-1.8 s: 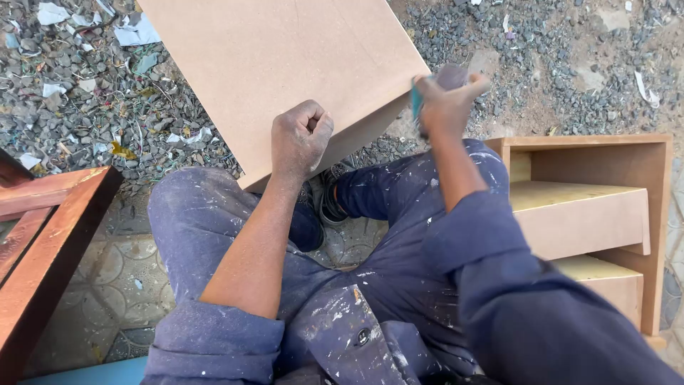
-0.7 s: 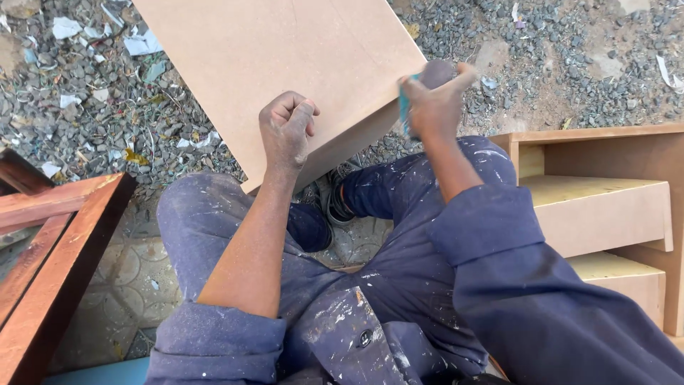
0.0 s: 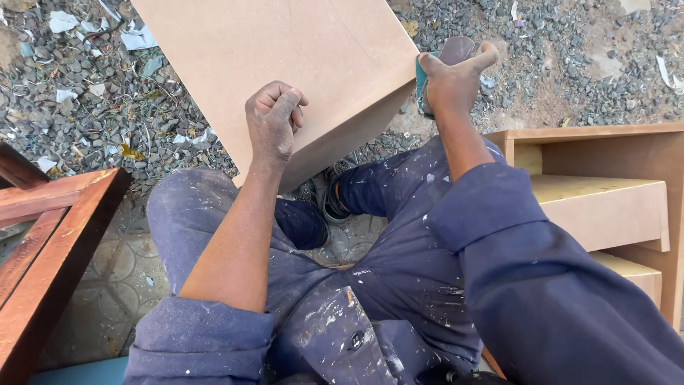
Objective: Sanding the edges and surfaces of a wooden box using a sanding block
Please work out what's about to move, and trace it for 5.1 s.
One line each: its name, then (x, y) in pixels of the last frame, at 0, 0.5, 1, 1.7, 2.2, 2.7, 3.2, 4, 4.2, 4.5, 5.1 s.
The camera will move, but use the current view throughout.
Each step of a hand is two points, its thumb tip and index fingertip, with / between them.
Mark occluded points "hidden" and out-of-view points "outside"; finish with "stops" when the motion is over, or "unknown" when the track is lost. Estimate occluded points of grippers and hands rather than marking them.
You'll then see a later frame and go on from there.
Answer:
teal sanding block with dark sandpaper: (442, 66) (438, 71) (378, 98) (307, 154) (312, 151) (447, 62) (360, 166) (373, 155) (338, 179) (435, 107) (451, 81)
left hand: (294, 94)/(302, 103) (287, 92)/(296, 100) (251, 82)/(278, 94) (240, 87)/(272, 101) (235, 87)/(270, 99) (234, 77)/(273, 93) (227, 73)/(270, 87) (281, 76)/(296, 96) (274, 74)/(293, 94) (293, 92)/(295, 105) (367, 107)/(367, 79)
right hand: (429, 57)/(486, 43) (423, 62)/(491, 44) (360, 90)/(413, 70) (279, 152)/(329, 118) (283, 143)/(332, 120) (434, 57)/(464, 26) (353, 172)/(352, 132) (359, 163)/(364, 117) (325, 191)/(319, 145) (421, 85)/(450, 81) (471, 55)/(475, 62)

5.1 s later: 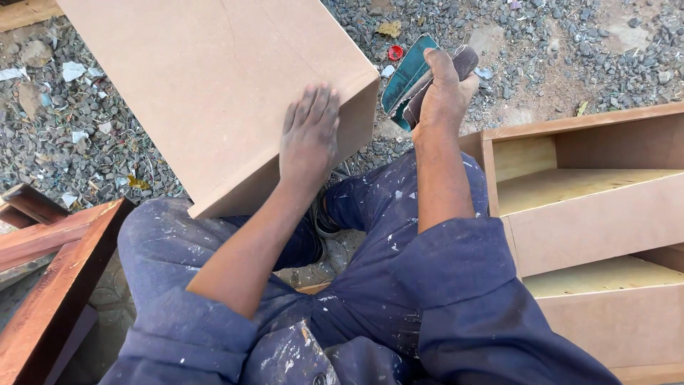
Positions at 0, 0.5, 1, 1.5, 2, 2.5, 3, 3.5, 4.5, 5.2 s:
teal sanding block with dark sandpaper: (423, 83) (429, 81) (412, 84) (361, 104) (314, 140) (326, 141) (308, 183) (289, 183) (291, 178) (352, 130)
left hand: (338, 121)/(333, 92) (358, 59)/(367, 46) (218, 132)/(230, 138) (240, 139)/(251, 148) (229, 135)/(253, 148) (221, 137)/(249, 151) (220, 191)/(210, 180) (216, 183)/(218, 172) (216, 187)/(221, 179) (223, 194)/(180, 180)
right hand: (436, 55)/(451, 58) (446, 56)/(464, 66) (432, 46)/(436, 64) (349, 66)/(401, 78) (294, 115)/(359, 105) (314, 124)/(358, 113) (274, 169)/(309, 172) (254, 165)/(302, 157) (254, 167)/(310, 156) (324, 104)/(376, 112)

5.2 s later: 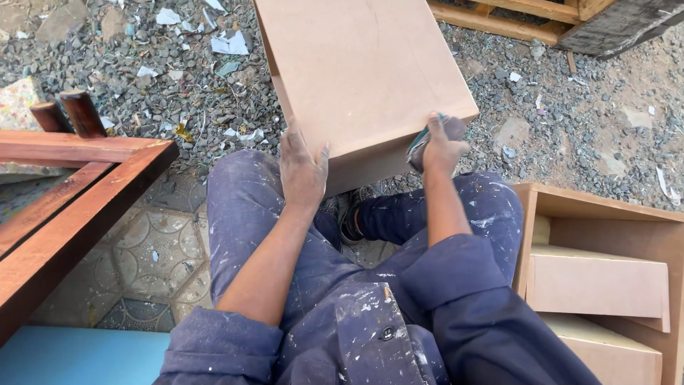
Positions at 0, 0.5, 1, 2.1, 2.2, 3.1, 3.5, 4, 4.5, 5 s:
teal sanding block with dark sandpaper: (434, 139) (378, 145) (415, 151) (470, 140) (478, 139) (501, 134) (507, 134) (508, 133) (507, 133) (503, 133)
left hand: (323, 144)/(293, 118) (323, 139)/(296, 116) (355, 175)/(351, 139) (414, 167)/(423, 128) (423, 165)/(434, 127) (440, 160)/(453, 127) (449, 155)/(462, 122) (470, 164)/(451, 170) (454, 160)/(451, 142) (439, 179)/(443, 140)
right hand: (428, 109)/(454, 134) (363, 128)/(400, 130) (396, 154)/(428, 132) (456, 122)/(465, 129) (468, 119)/(479, 128) (506, 109)/(514, 128) (520, 114)/(523, 127) stops

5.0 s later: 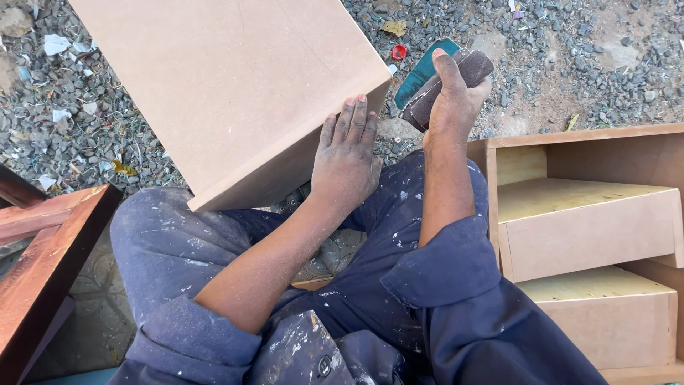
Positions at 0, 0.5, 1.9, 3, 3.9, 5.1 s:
teal sanding block with dark sandpaper: (438, 83) (427, 86) (399, 82) (452, 92) (422, 80) (428, 84)
left hand: (379, 159)/(370, 113) (361, 115)/(353, 55) (377, 108)/(342, 44) (400, 143)/(394, 95) (344, 132)/(338, 102) (345, 130)/(336, 112)
right hand: (443, 60)/(469, 62) (420, 57)/(424, 60) (405, 35)/(397, 41) (464, 54)/(451, 57) (388, 87)/(426, 71) (392, 78)/(435, 71)

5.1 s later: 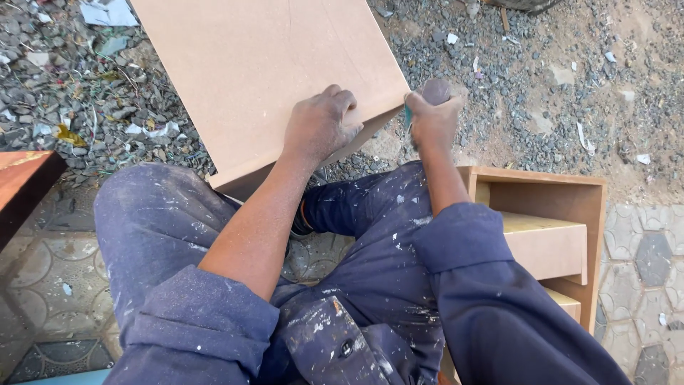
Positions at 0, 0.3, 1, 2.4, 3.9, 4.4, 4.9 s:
teal sanding block with dark sandpaper: (427, 103) (415, 106) (417, 107) (419, 109) (430, 102) (461, 108) (455, 101)
left hand: (354, 126)/(349, 108) (355, 126)/(349, 106) (356, 125)/(349, 107) (362, 123)/(355, 108) (365, 122)/(356, 106) (367, 122)/(356, 104) (361, 157)/(343, 111)
right hand: (402, 91)/(432, 94) (390, 94)/(418, 91) (395, 101)/(414, 99) (395, 99)/(424, 99) (405, 93)/(433, 93) (458, 87)/(481, 100) (463, 75)/(462, 89)

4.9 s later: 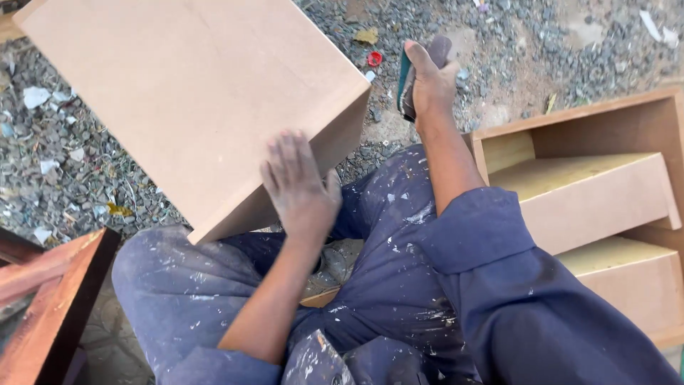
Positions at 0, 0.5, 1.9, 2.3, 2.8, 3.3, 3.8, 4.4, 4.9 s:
teal sanding block with dark sandpaper: (420, 75) (460, 68) (316, 160) (305, 169) (296, 181) (304, 170) (350, 121) (332, 133) (413, 62)
left hand: (333, 170)/(291, 135) (400, 109)/(406, 56) (250, 183)/(249, 196) (254, 190)/(250, 204) (254, 191)/(250, 207) (247, 193)/(246, 206) (234, 192)/(234, 204) (230, 193)/(232, 201) (235, 193)/(236, 204)
right hand: (412, 47)/(429, 55) (473, 40)/(482, 52) (280, 163)/(330, 139) (270, 166)/(317, 143) (259, 178)/(307, 155) (272, 167)/(320, 146) (326, 113)/(369, 100) (309, 130)/(347, 115) (388, 59)/(440, 44)

